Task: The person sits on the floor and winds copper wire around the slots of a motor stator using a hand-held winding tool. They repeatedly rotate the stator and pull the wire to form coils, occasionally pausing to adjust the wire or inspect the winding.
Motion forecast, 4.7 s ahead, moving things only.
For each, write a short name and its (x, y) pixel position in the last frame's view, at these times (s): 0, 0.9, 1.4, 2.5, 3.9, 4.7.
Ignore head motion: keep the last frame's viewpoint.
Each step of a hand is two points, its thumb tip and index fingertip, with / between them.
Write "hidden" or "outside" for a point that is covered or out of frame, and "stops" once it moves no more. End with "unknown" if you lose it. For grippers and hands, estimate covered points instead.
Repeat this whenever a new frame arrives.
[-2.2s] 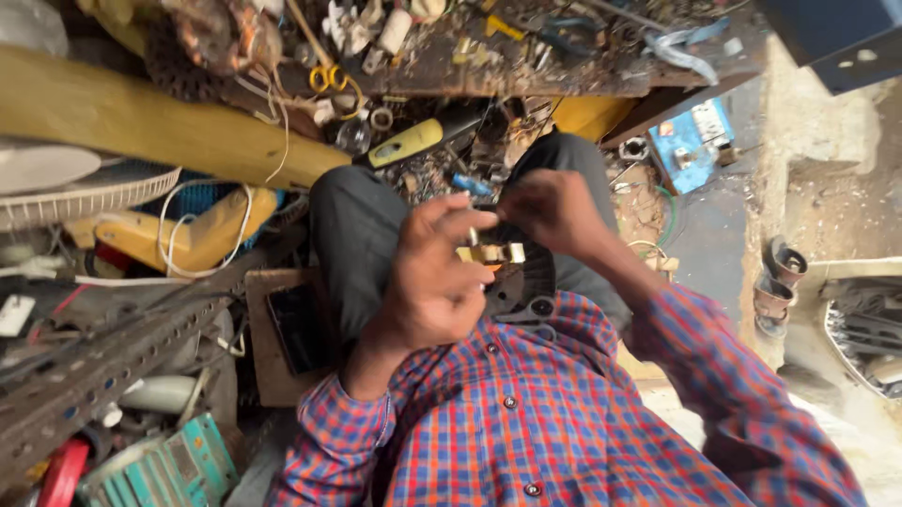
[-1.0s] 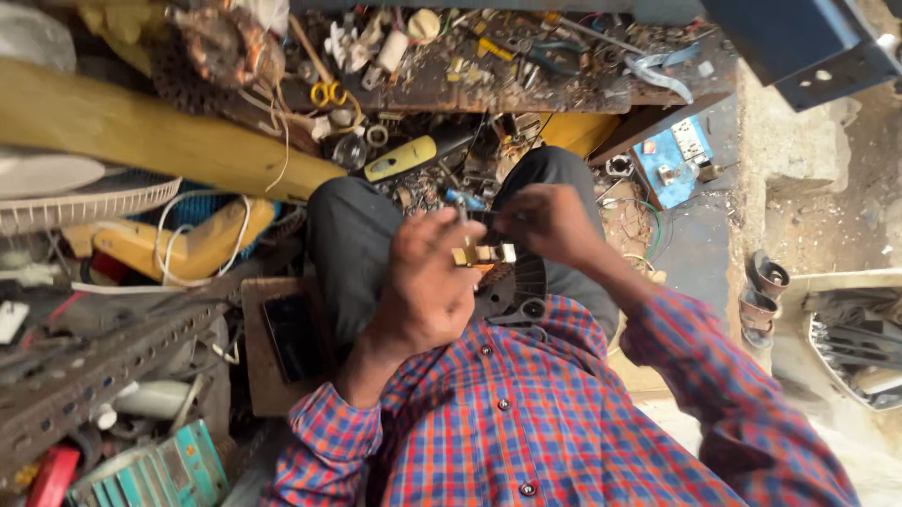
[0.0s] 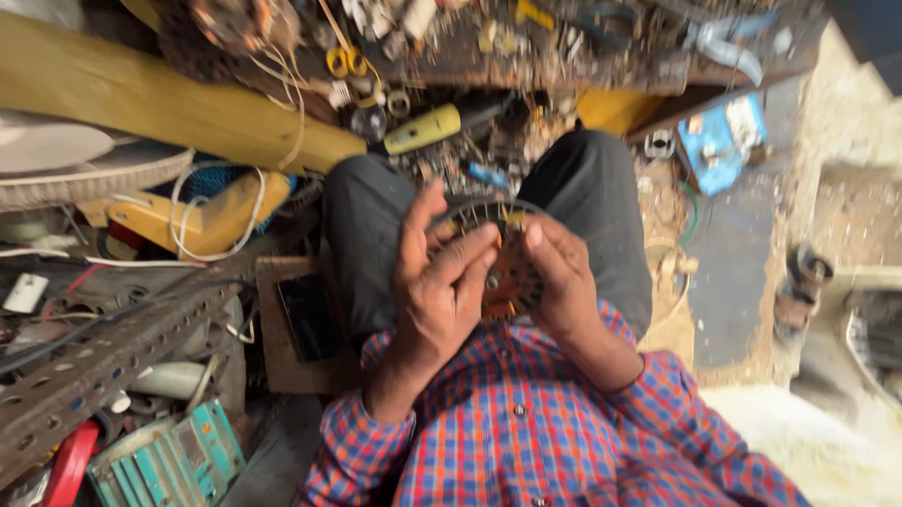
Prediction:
motor stator with copper coils and shaft: (496, 270) (531, 273) (526, 273) (525, 248) (524, 284) (495, 278)
left hand: (491, 252)/(489, 229) (494, 299)/(466, 236) (491, 295)/(468, 239) (454, 257)/(452, 234) (464, 306)/(460, 270) (463, 298)/(450, 247)
right hand: (537, 234)/(502, 229) (561, 245)/(533, 237) (559, 243)/(536, 235) (587, 227)/(530, 214) (583, 264)/(549, 243) (515, 297)/(514, 263)

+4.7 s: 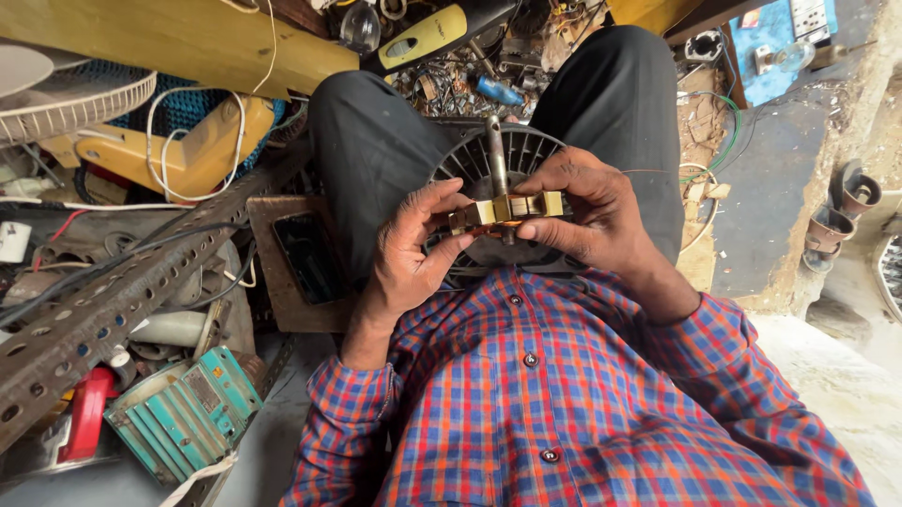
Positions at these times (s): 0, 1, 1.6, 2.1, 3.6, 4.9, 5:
motor stator with copper coils and shaft: (505, 213) (521, 206) (512, 204) (500, 202) (513, 194) stops
thin copper wire: (648, 170) (565, 218) hidden hidden (531, 121) (526, 134) (566, 121)
left hand: (470, 235)/(454, 179) (529, 228)/(531, 223) (508, 165)/(504, 156) (532, 148)/(525, 134) (521, 230)/(524, 224) (504, 165)/(503, 156) (530, 129)/(518, 121)
right hand: (527, 234)/(527, 195) (584, 236)/(583, 229) (572, 249)/(552, 241) (535, 228)/(516, 223) (561, 141)/(559, 134) (558, 95)/(567, 86) (568, 84)/(571, 82)

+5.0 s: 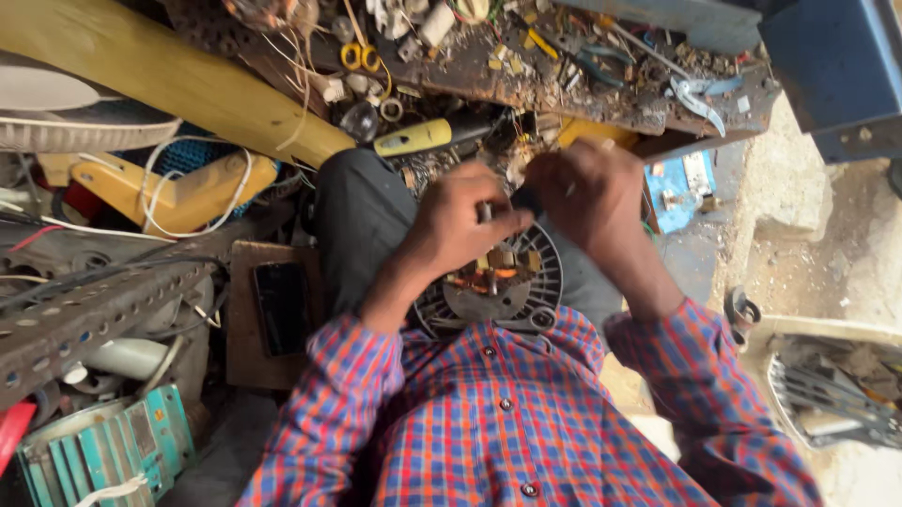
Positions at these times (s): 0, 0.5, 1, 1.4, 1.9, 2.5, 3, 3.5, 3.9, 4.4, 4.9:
thin copper wire: (536, 218) (513, 234) (524, 245) (502, 306) (511, 286) (523, 262) (572, 221) (517, 221) (507, 231) (535, 252) (528, 234)
left hand: (510, 220)/(501, 212) (497, 249)/(499, 241) (498, 298)/(501, 290) (505, 234)/(513, 229) (503, 236)/(495, 224) (494, 259)/(490, 252) (495, 305)/(500, 295) (467, 277)/(460, 257) (501, 234)/(492, 230) (491, 288)/(481, 286) (496, 241)/(487, 247)
right hand: (538, 192)/(542, 191) (527, 199)/(533, 194) (536, 243)/(540, 234) (526, 318)/(524, 310) (510, 255)/(508, 249) (540, 263)/(537, 252) (620, 197)/(627, 195) (521, 205)/(527, 162) (513, 229)/(509, 222) (543, 255)/(545, 244) (529, 324)/(516, 305)

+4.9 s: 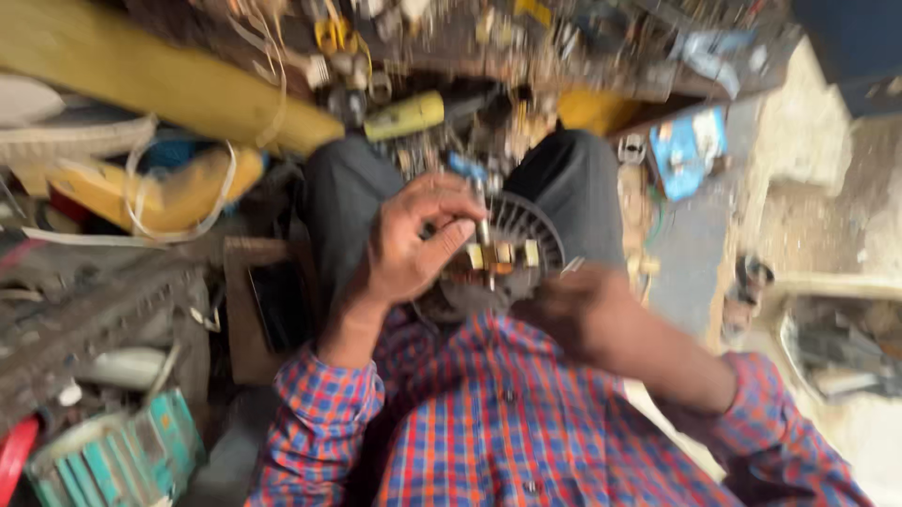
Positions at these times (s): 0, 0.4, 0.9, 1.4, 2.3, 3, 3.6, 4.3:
motor stator with copper coils and shaft: (496, 256) (490, 256) (502, 252) (488, 252) (481, 256) (484, 254) (478, 251) (491, 252)
thin copper wire: (526, 218) (520, 204) (500, 211) (526, 229) hidden hidden hidden hidden
left hand: (491, 231)/(482, 238) (508, 200)/(492, 196) (484, 246)/(484, 228) (491, 281)/(498, 262) (511, 215)/(500, 204) (508, 208)/(504, 201) (504, 204)/(495, 195) (495, 230)/(503, 228)
right hand: (530, 313)/(516, 295) (529, 181)/(528, 179) (519, 194)/(520, 186) (533, 232)/(535, 223) (523, 245)/(515, 217) (503, 288)/(516, 279) (508, 275)/(508, 274) (515, 315)/(511, 305)

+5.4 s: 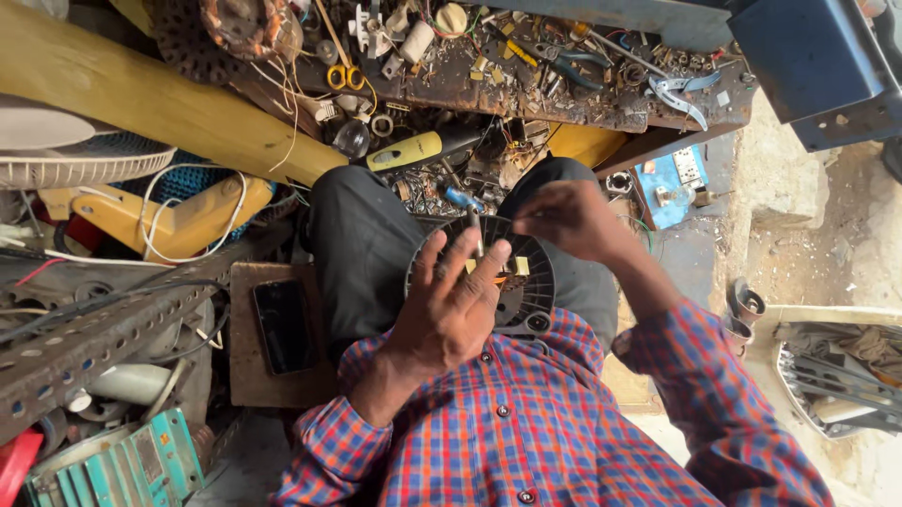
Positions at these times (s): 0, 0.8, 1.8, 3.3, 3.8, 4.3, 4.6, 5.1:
thin copper wire: (512, 237) (489, 217) (483, 259) (491, 229) (495, 224) (500, 219) (503, 215) (499, 232)
left hand: (494, 299)/(490, 289) (481, 235)/(480, 230) (473, 246)/(471, 241) (483, 261)/(481, 245) (488, 301)/(484, 294) (492, 260)/(489, 234) (495, 236)/(482, 232) (487, 286)/(487, 270)
right hand: (521, 227)/(521, 221) (500, 206)/(503, 197) (493, 274)/(492, 262) (511, 214)/(508, 209) (522, 249)/(520, 236) (529, 311)/(518, 296) (507, 204)/(506, 198) (514, 225)/(513, 218)

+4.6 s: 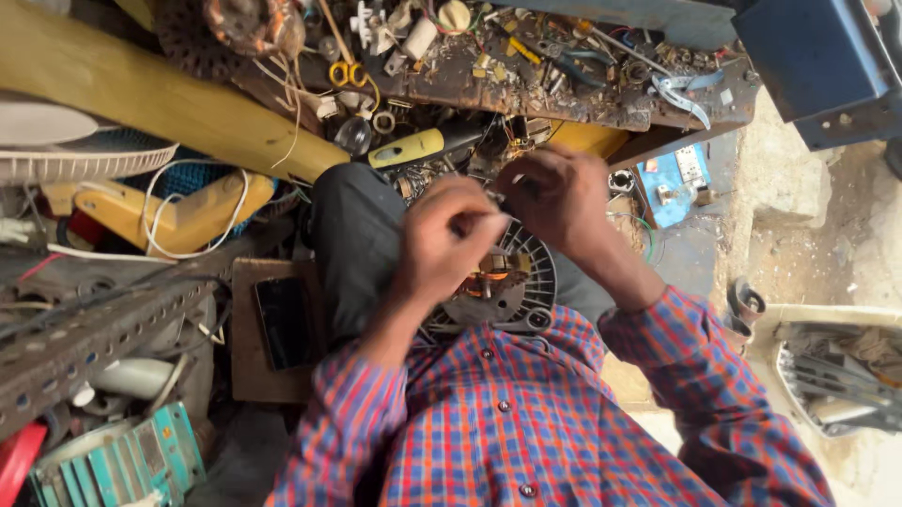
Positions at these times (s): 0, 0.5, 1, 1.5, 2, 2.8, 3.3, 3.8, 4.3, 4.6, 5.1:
motor stator with copper coils and shaft: (490, 268) (495, 263) (488, 268) (490, 269) (482, 269) (491, 266) (490, 268) (486, 267) (483, 276) stops
thin copper wire: (506, 213) (501, 230) hidden hidden hidden (536, 252) (516, 239) (498, 227) (548, 250) (583, 267) (583, 267)
left hand: (498, 233)/(484, 229) (490, 284)/(489, 267) (492, 298)/(490, 276) (494, 255)/(489, 229) (498, 225)/(494, 217) (491, 295)/(489, 290) (492, 254)/(495, 248) (476, 293)/(466, 259) (467, 270)/(455, 229) (474, 263)/(468, 236) (477, 265)/(454, 222)
right hand: (510, 201)/(509, 195) (516, 223)/(516, 215) (541, 249)/(544, 238) (534, 330)/(524, 321) (507, 302)/(518, 296) (542, 259)/(545, 252) (525, 328)/(509, 316) (499, 204)/(504, 200) (537, 246)/(493, 233) (522, 245)/(485, 240) (532, 244)/(486, 239)

